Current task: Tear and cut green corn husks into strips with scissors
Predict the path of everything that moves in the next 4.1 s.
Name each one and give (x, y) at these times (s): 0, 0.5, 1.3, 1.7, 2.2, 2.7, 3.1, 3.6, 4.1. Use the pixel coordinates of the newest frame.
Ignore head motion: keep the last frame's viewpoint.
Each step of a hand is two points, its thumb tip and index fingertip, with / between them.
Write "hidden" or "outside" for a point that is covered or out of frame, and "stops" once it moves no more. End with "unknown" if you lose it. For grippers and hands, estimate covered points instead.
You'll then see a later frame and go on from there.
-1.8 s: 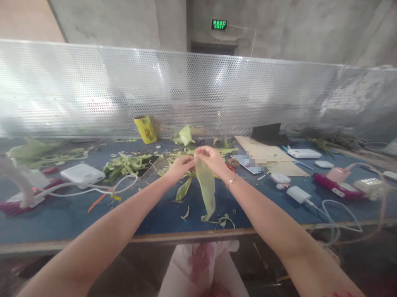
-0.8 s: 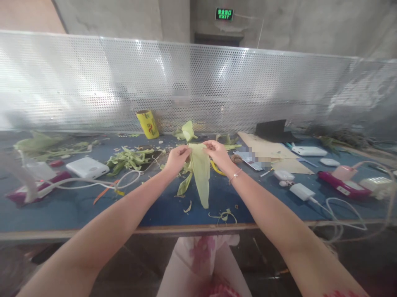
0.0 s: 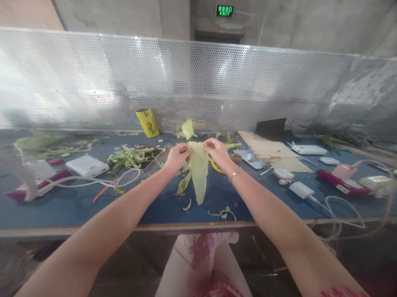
wide pale green corn husk: (199, 169) (194, 153) (193, 148) (192, 148) (192, 147) (191, 148) (190, 150) (192, 151) (199, 149)
left hand: (195, 150)/(193, 149) (185, 146)/(182, 146) (179, 146)/(179, 145) (177, 146)/(175, 146) (175, 145)/(173, 146) (174, 145)/(174, 146) (179, 149)/(175, 148) (185, 155)/(184, 149) (172, 154)/(172, 144)
right hand: (202, 147)/(205, 146) (199, 149)/(199, 149) (209, 150)/(212, 150) (215, 147)/(217, 147) (218, 149)/(217, 148) (215, 152)/(213, 152) (209, 156)/(206, 156) (206, 163)/(203, 160) (210, 154)/(211, 143)

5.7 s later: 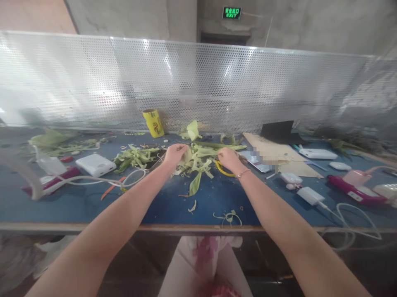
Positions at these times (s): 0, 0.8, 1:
left hand: (189, 148)/(189, 150) (194, 152)/(190, 145) (196, 154)/(193, 146)

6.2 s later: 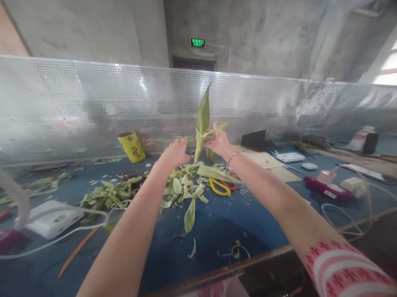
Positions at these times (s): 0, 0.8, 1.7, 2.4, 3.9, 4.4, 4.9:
long narrow green corn husk: (214, 132) hidden (234, 200) (243, 208) (251, 192) (199, 193) (195, 201)
large pointed darker green corn husk: (203, 120) (219, 146) (227, 129) (240, 135) (200, 166) stops
left hand: (193, 156)/(189, 143) (188, 160)/(187, 155) (194, 160)/(195, 156) (199, 163)/(199, 160) (178, 165)/(179, 156) (204, 172)/(200, 179) (202, 184)/(199, 186)

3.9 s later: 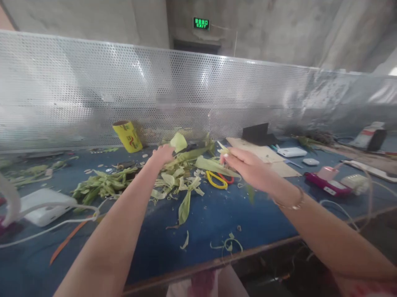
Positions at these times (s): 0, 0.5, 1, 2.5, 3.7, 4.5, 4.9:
long narrow green corn husk: (248, 188) (194, 186) (190, 193) (186, 194) (188, 208) (223, 204) (223, 202)
left hand: (174, 157)/(176, 148) (200, 165)/(196, 172) (198, 177)/(195, 179) (199, 173)/(192, 177) (200, 174)/(200, 170) (199, 173)/(194, 175) (199, 173)/(195, 173)
right hand: (225, 155)/(225, 167) (202, 156)/(199, 161) (200, 168)/(199, 168) (201, 171)/(200, 168) (196, 179)/(204, 182) (200, 173)/(208, 181) (201, 171)/(205, 179)

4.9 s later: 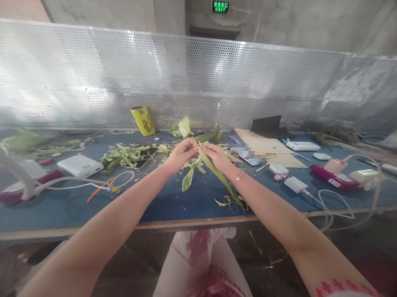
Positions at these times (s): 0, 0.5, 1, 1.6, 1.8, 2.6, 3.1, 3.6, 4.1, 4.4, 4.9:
long narrow green corn husk: (218, 176) (220, 177) (196, 177) (185, 167) (185, 167) (183, 168) (188, 167) (187, 167) (180, 152) (179, 153) (173, 161)
scissors with yellow and red handles: hidden hidden hidden (217, 164) (217, 164) (217, 164) (217, 164) (217, 164) (217, 161) (222, 157) (221, 145)
left hand: (199, 148)/(196, 150) (198, 149)/(195, 150) (205, 155)/(198, 152) (199, 149)/(200, 154) (200, 151)/(200, 155) (200, 150)/(197, 154) (202, 156)/(201, 158) (203, 157)/(200, 160) (184, 136)/(188, 145) (183, 145)/(184, 144) (176, 143)/(173, 142)
right hand: (201, 148)/(205, 156) (201, 156)/(202, 156) (203, 153)/(206, 150) (202, 148)/(204, 150) (201, 148)/(204, 152) (207, 144)/(211, 146) (204, 152)/(209, 142) (207, 149)/(209, 140) (219, 163)/(222, 163) (223, 161)/(224, 163) (221, 150)/(221, 151)

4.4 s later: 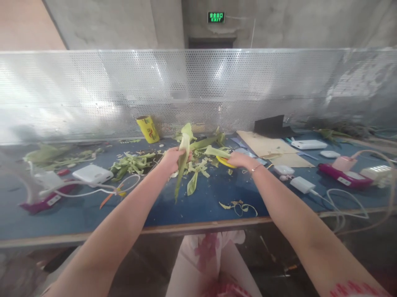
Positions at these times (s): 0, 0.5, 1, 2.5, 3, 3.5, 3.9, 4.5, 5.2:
long narrow green corn husk: (184, 158) (178, 166) (179, 166) hidden (178, 172) (177, 174) (176, 176) (175, 176) (181, 176)
scissors with yellow and red handles: (225, 160) (223, 148) (229, 141) (211, 162) (211, 162) (211, 161) (211, 158) (213, 157) (235, 163)
left hand: (187, 151)/(187, 149) (180, 148)/(178, 148) (184, 148)/(181, 149) unknown
right hand: (227, 164)/(228, 165) (224, 154)/(224, 154) (232, 133)/(227, 146) (208, 168)/(214, 162) (207, 166)/(214, 163) (205, 164)/(214, 163) (206, 161)/(215, 160) (207, 159)/(218, 160) (202, 153)/(208, 158)

